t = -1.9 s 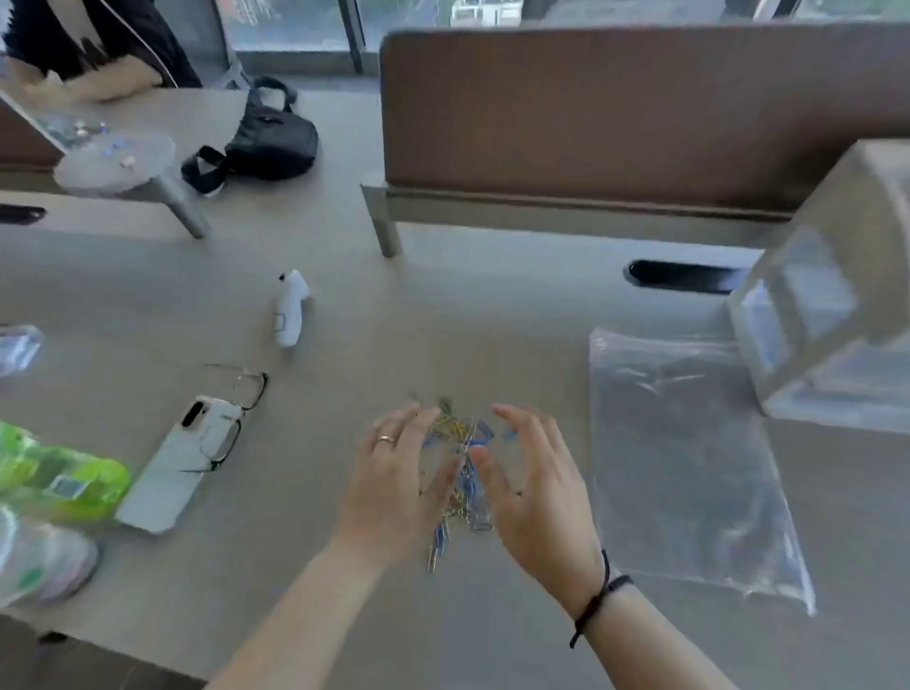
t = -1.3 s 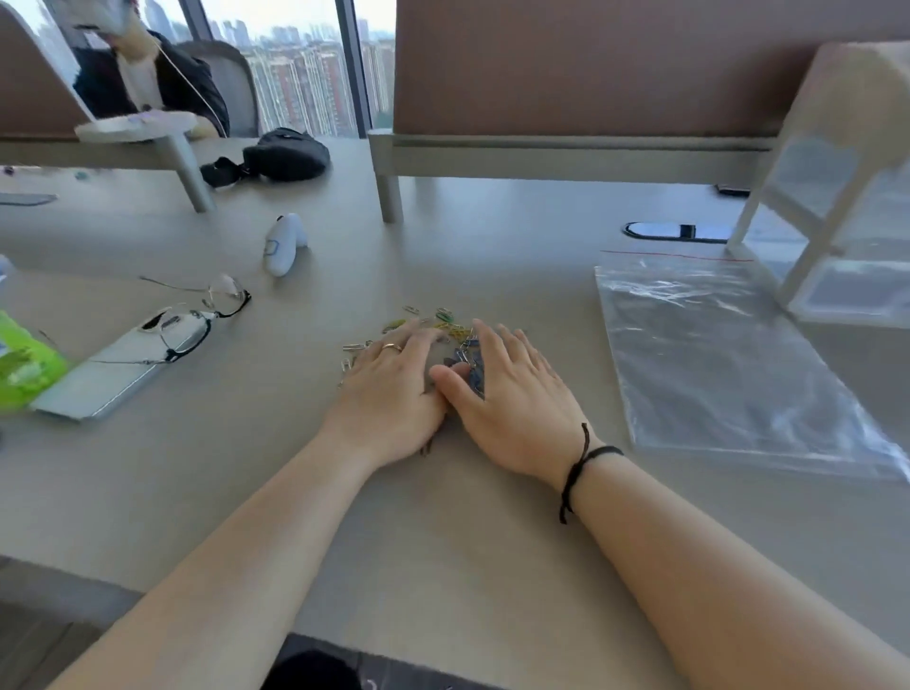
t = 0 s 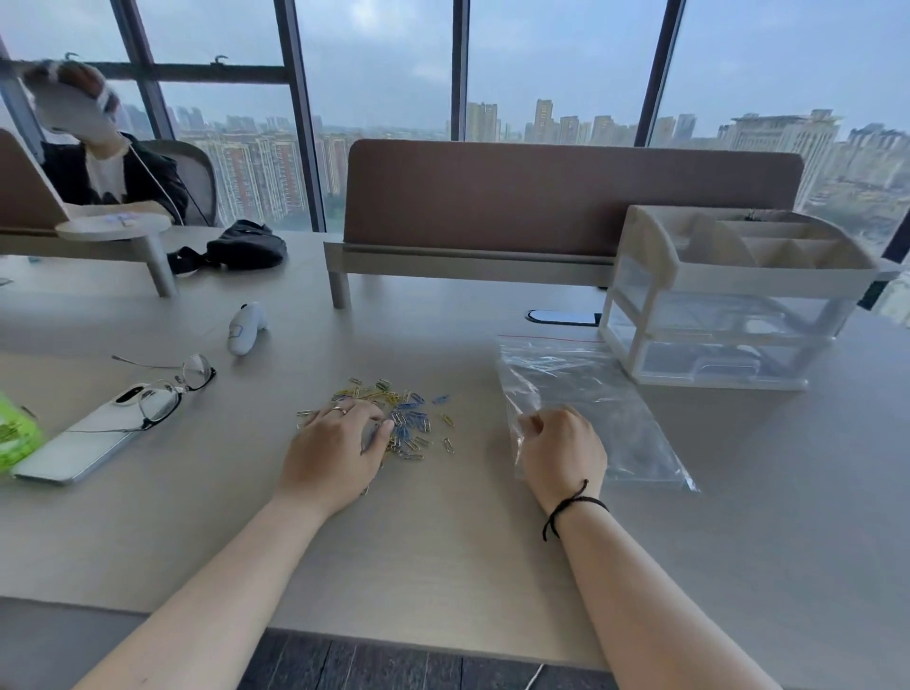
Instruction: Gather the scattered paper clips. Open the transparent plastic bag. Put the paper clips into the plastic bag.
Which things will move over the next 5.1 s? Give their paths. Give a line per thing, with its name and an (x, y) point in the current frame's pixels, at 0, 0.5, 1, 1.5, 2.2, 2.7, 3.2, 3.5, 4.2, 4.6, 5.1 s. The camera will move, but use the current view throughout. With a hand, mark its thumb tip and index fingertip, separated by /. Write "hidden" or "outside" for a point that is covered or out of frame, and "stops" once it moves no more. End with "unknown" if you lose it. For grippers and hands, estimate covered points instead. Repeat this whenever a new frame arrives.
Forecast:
pile of colored paper clips: (384, 420) (357, 431) (357, 431) (357, 431) (357, 431) (357, 431) (357, 431) (357, 431) (357, 431) (357, 431) (366, 430)
transparent zip plastic bag: (590, 413) (512, 464) (502, 502) (464, 589) outside outside outside outside outside outside outside
left hand: (387, 425)/(378, 428) (422, 428)/(422, 439) (465, 437)/(470, 432) (454, 546)/(458, 461) (366, 643)/(387, 611) outside outside outside outside/(228, 685) outside outside
right hand: (535, 419)/(540, 448) (444, 478)/(466, 498) (385, 615)/(429, 627) (522, 410)/(499, 496) (387, 681)/outside outside (397, 672)/outside (336, 680)/outside (323, 611)/(306, 603) (358, 492)/(356, 500) (431, 398)/(424, 412)

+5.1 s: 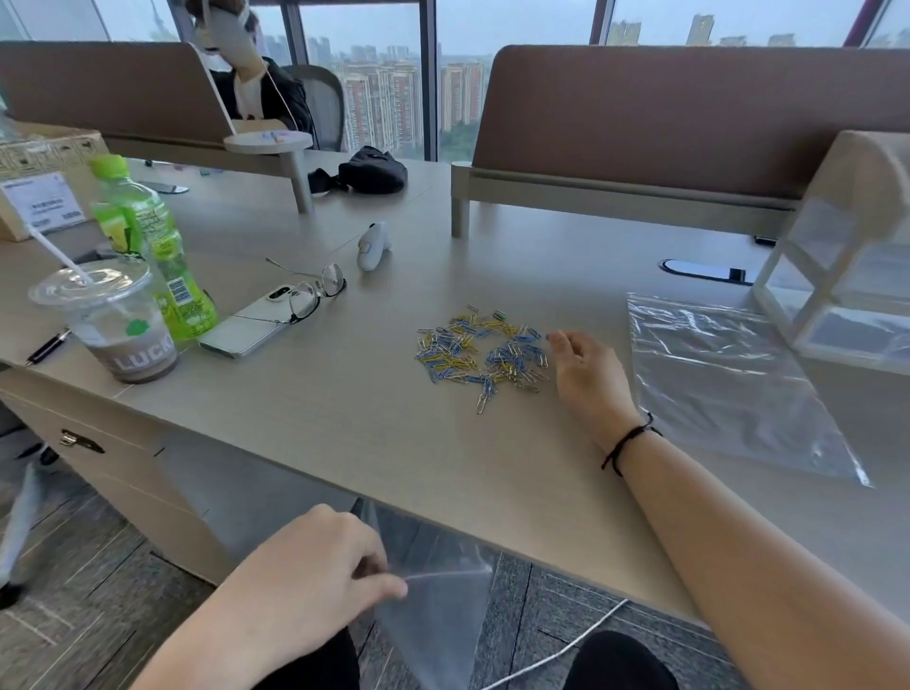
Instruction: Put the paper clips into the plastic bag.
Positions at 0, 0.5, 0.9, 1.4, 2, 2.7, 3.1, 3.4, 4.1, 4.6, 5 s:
pile of colored paper clips: (483, 354) (473, 353) (468, 362) (442, 456) (433, 478) (418, 478) (410, 479) (414, 483) (404, 487) (453, 352) (453, 352)
transparent zip plastic bag: (438, 590) (420, 585) (443, 568) (453, 579) (432, 606) (426, 628) (424, 631) (419, 628) (413, 639) (406, 641) (398, 625)
left hand: (417, 588)/(388, 586) (406, 580)/(393, 566) (441, 578)/(417, 584) (446, 571)/(433, 565) (434, 575)/(410, 571) (436, 583)/(403, 586) (443, 585)/(413, 586) (446, 587)/(418, 581) (440, 585)/(416, 578) (435, 588)/(413, 580) (428, 593)/(402, 587)
right hand: (556, 332)/(546, 346) (519, 324)/(519, 360) (492, 339)/(469, 380) (438, 368)/(405, 420) (460, 417)/(465, 435) (455, 517)/(437, 518) (443, 518)/(426, 517) (434, 480)/(436, 458) (410, 501)/(408, 491) (409, 516)/(395, 519) (433, 456)/(416, 459)

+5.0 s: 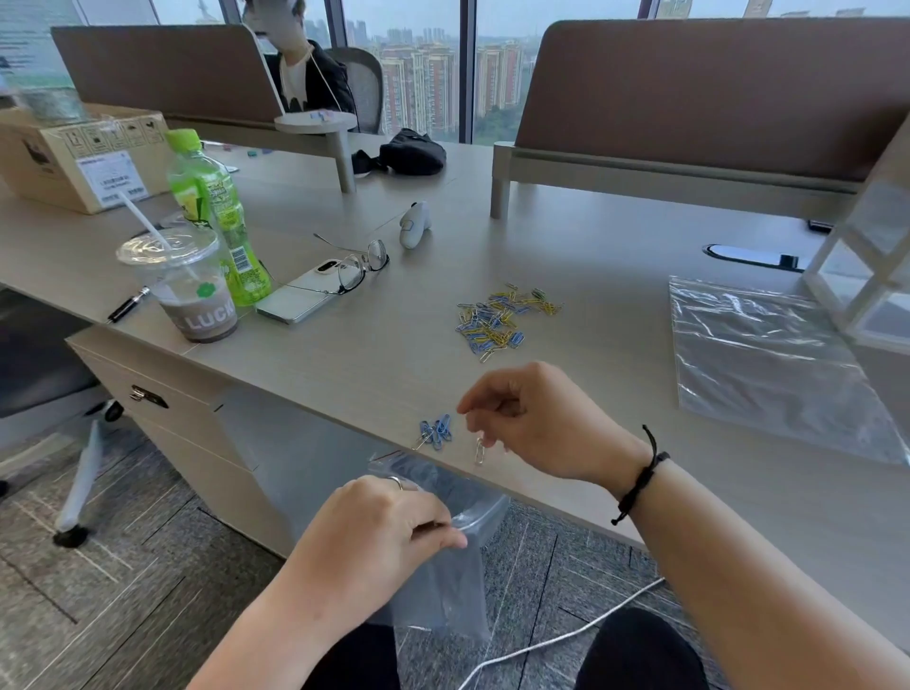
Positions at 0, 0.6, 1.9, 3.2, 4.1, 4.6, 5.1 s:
pile of colored paper clips: (498, 322) (498, 322) (498, 322) (498, 322) (483, 329) (458, 370) (474, 400)
transparent zip plastic bag: (444, 562) (437, 577) (461, 562) (469, 545) (467, 512) (468, 528) (484, 550)
left hand: (473, 534)/(446, 532) (425, 516)/(410, 511) (451, 517)/(446, 526) (453, 512)/(446, 524) (452, 504)/(434, 514) (454, 511)/(446, 511) (471, 518)/(467, 525)
right hand: (477, 415)/(462, 417) (503, 507)/(493, 520) (449, 333)/(414, 371) (584, 293)/(552, 318) (469, 278)/(454, 303) (448, 346)/(433, 354) (547, 311)/(508, 326)

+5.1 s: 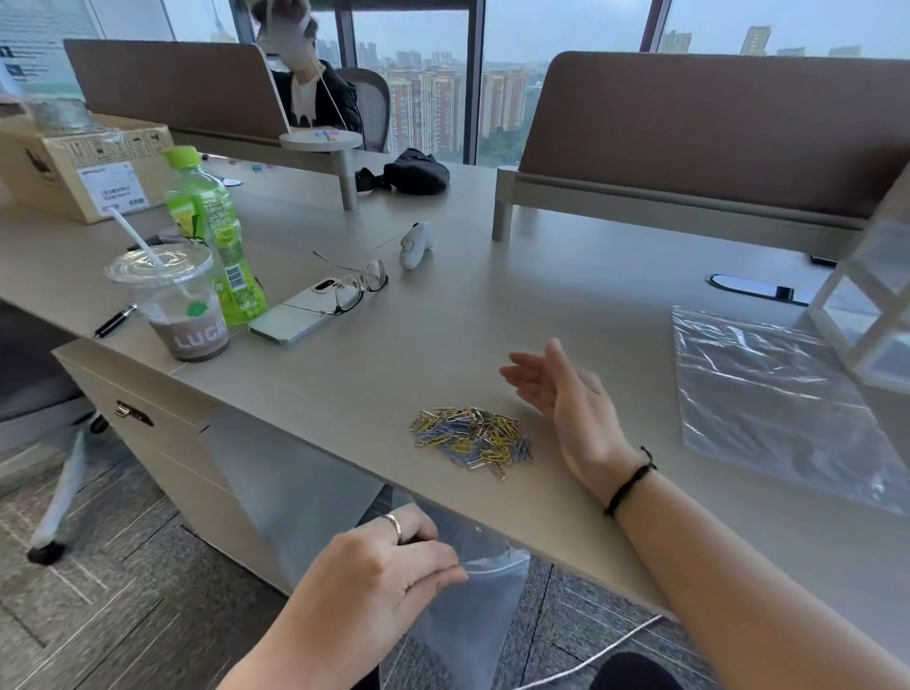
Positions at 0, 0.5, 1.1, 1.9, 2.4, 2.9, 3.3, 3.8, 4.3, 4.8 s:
pile of colored paper clips: (471, 437) (467, 442) (461, 448) (455, 447) (451, 444) (439, 450) (439, 439) (426, 441) (428, 440) (408, 449)
transparent zip plastic bag: (476, 605) (473, 619) (476, 621) (465, 615) (461, 617) (458, 613) (459, 609) (452, 606) (433, 595) (436, 591)
left hand: (464, 569)/(459, 574) (470, 569)/(466, 574) (468, 571)/(457, 570) (459, 564)/(448, 561) (453, 564)/(443, 560) (448, 557)/(439, 554) (449, 558)/(442, 552) (439, 554)/(431, 548) (421, 537)/(417, 532) (428, 540)/(420, 539)
right hand: (549, 344)/(508, 357) (545, 400)/(506, 435) (553, 387)/(501, 424) (515, 399)/(472, 472) (539, 365)/(495, 420) (492, 382)/(455, 447) (484, 422)/(443, 494) (473, 367)/(441, 435) (453, 411)/(420, 493) (445, 347)/(426, 423)

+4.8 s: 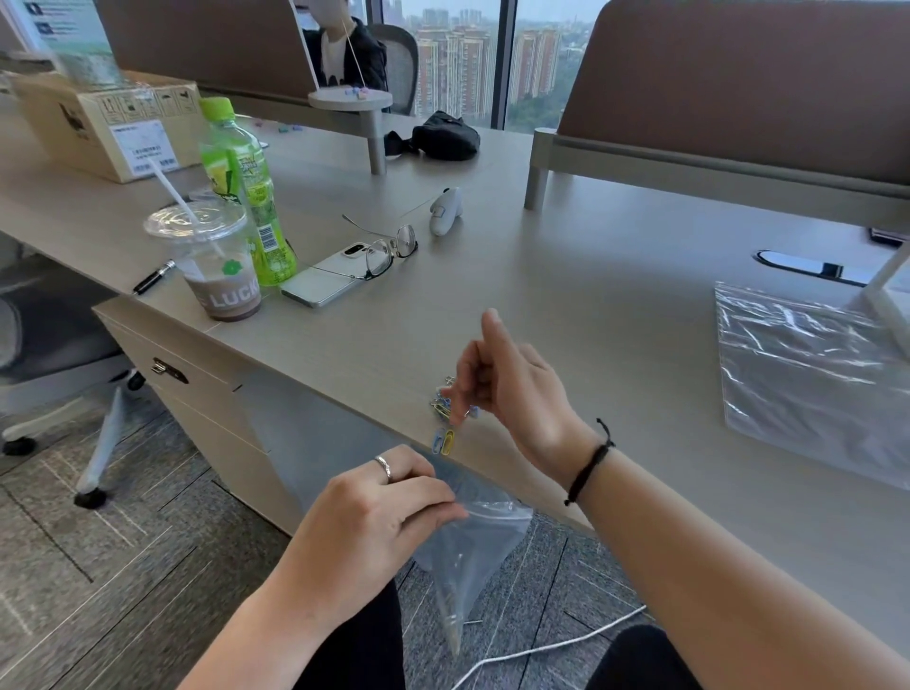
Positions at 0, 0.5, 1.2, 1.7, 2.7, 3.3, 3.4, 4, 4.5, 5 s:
pile of colored paper clips: (445, 413) (454, 408) (471, 398) (457, 399) (466, 385) (458, 407) (466, 417) (474, 441) (465, 445) (462, 455)
right hand: (485, 311)/(463, 388) (481, 352)/(478, 442) (532, 322)/(520, 400) (484, 356)/(483, 446) (463, 312)/(426, 352) (438, 329)/(411, 382) (439, 333)/(418, 395) (542, 320)/(485, 364) (468, 340)/(419, 398) (452, 345)/(396, 414)

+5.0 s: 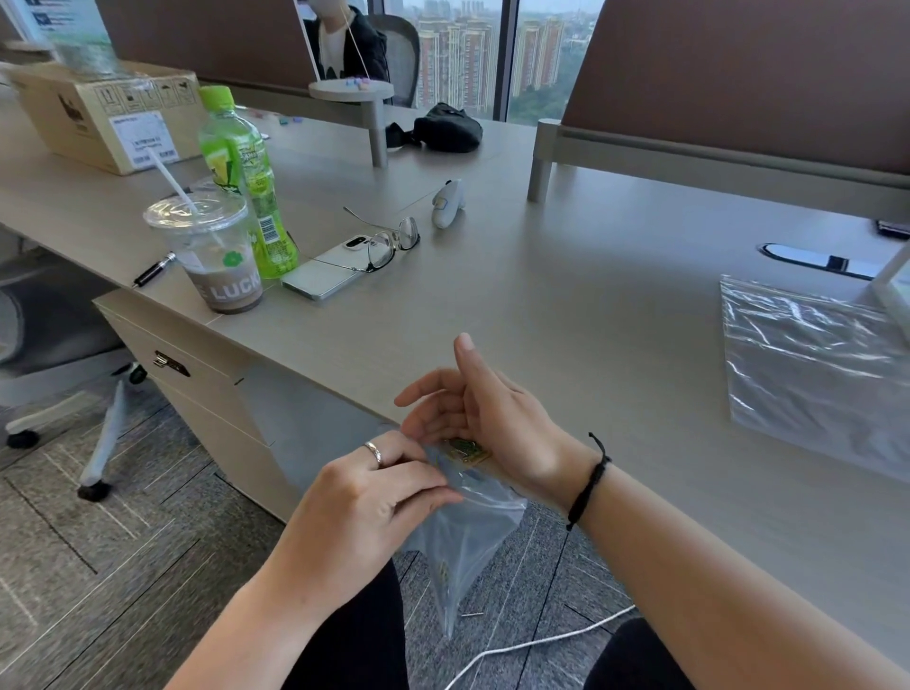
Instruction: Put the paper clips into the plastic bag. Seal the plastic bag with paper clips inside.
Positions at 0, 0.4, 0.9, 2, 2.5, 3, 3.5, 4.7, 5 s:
pile of colored paper clips: (465, 448) (459, 452) (446, 614) outside hidden (734, 437) (681, 417) stops
transparent zip plastic bag: (461, 541) (461, 542) (461, 556) (499, 585) (699, 486) (643, 319) (607, 351) (597, 396) (600, 396)
left hand: (454, 487)/(446, 484) (455, 487)/(449, 486) (454, 488)/(452, 488) (439, 529)/(404, 507) (565, 281)/(571, 222) (603, 170)/(567, 115) (623, 379)/(613, 331) (587, 332)/(578, 292) (615, 327)/(574, 287)
right hand: (455, 337)/(398, 406) (474, 325)/(413, 378) (454, 361)/(388, 411) (579, 481)/(605, 476) outside (785, 191)/(809, 155) (632, 369)/(618, 339) (590, 315)/(602, 295) (612, 309)/(626, 294)

